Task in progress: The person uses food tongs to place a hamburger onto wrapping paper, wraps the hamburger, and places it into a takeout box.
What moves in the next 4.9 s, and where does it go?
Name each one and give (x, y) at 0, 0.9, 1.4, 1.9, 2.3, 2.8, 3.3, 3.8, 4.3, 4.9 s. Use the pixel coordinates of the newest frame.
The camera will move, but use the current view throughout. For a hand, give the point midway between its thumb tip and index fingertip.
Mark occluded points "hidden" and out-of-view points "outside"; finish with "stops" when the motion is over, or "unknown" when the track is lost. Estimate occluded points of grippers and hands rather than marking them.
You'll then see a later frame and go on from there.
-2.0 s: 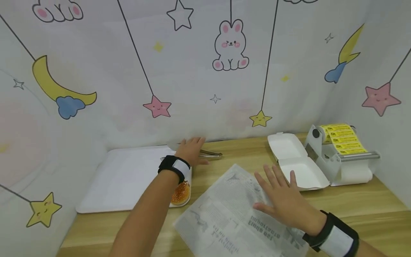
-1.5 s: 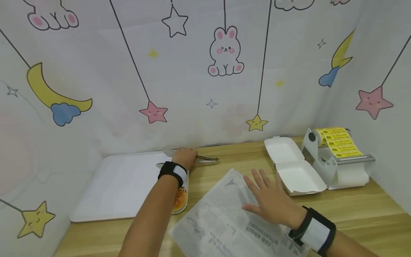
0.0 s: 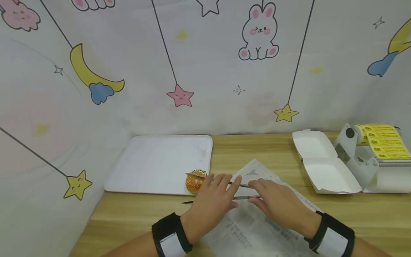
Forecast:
metal food tongs: (225, 190) (223, 183) (220, 182) (262, 181) (305, 211) (306, 220) (316, 222) (280, 162) (245, 162) (234, 168)
sesame bun hamburger: (196, 181) (196, 181) (194, 181) (228, 173) (264, 197) (265, 208) (267, 212) stops
left hand: (234, 191) (165, 205) (165, 204) (174, 201) (183, 200) (182, 201) (184, 198) (212, 182) (232, 160) (223, 152)
right hand: (244, 191) (243, 192) (240, 191) (290, 198) (334, 231) (333, 239) (347, 237) (300, 184) (261, 183) (253, 197)

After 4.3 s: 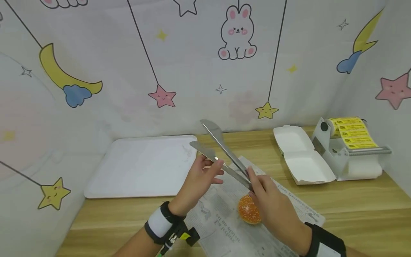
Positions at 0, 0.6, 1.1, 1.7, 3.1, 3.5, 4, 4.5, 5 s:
metal food tongs: (224, 158) (214, 165) (162, 153) (153, 174) stops
newsprint-patterned wrapping paper: (240, 216) (240, 216) (240, 216) (240, 216) (249, 216) (248, 215) (250, 213) (252, 220) (259, 224)
left hand: (216, 158) (206, 150) (158, 143) (152, 166) (236, 168) (237, 169) (244, 160) (248, 193) (243, 225)
right hand: (243, 178) (237, 193) (269, 186) (273, 191) (290, 227) stops

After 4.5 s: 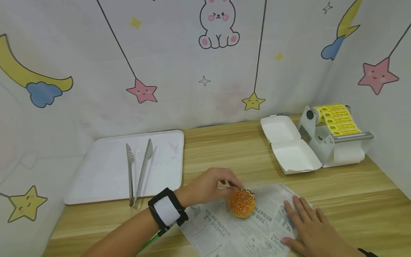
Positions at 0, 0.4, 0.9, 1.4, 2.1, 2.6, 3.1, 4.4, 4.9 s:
newsprint-patterned wrapping paper: (239, 217) (247, 220) (248, 222) (246, 223) (248, 221) (248, 219) (244, 205) stops
left hand: (235, 189) (232, 221) (235, 219) (235, 221) (234, 218) (235, 220) (235, 206) (224, 184) (227, 188)
right hand: (278, 220) (278, 220) (268, 228) (252, 240) (259, 246) (263, 231) (251, 193) (247, 181) (246, 186)

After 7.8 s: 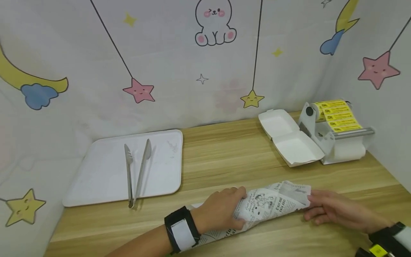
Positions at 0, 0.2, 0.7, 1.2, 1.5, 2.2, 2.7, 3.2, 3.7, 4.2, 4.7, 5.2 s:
newsprint-patterned wrapping paper: (252, 209) (251, 209) (251, 209) (251, 209) (250, 209) (249, 210) (246, 211) (247, 211) (246, 211) (245, 210) (242, 212) (240, 214)
left hand: (241, 209) (241, 209) (241, 209) (241, 209) (241, 209) (243, 207) (245, 210) (245, 209) (246, 209) (243, 206) (235, 202) (230, 195)
right hand: (300, 193) (297, 196) (282, 201) (273, 197) (270, 192) (260, 194) (251, 198) (246, 198) (251, 194) (246, 200) (242, 205) (243, 206)

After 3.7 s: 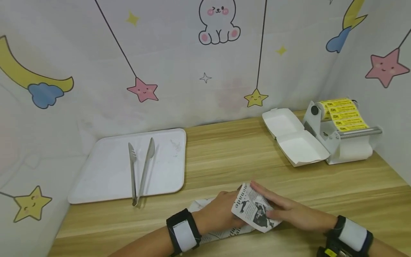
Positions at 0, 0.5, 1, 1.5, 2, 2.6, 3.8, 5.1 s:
newsprint-patterned wrapping paper: (249, 211) (248, 210) (246, 211) (243, 214) (239, 213) (233, 212) (239, 208) (255, 205)
left hand: (249, 209) (247, 205) (238, 202) (233, 194) (226, 199) (199, 197) (206, 198) (245, 194)
right hand: (254, 193) (249, 200) (245, 205) (246, 205) (245, 206) (246, 206) (246, 206) (249, 207)

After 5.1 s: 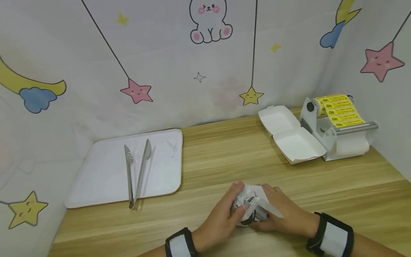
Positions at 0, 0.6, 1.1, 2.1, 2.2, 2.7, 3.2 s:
left hand: (241, 193) (245, 196) (242, 195) (242, 202) stops
right hand: (246, 207) (250, 202) (251, 194) (252, 200) (252, 200) (267, 177) (365, 127)

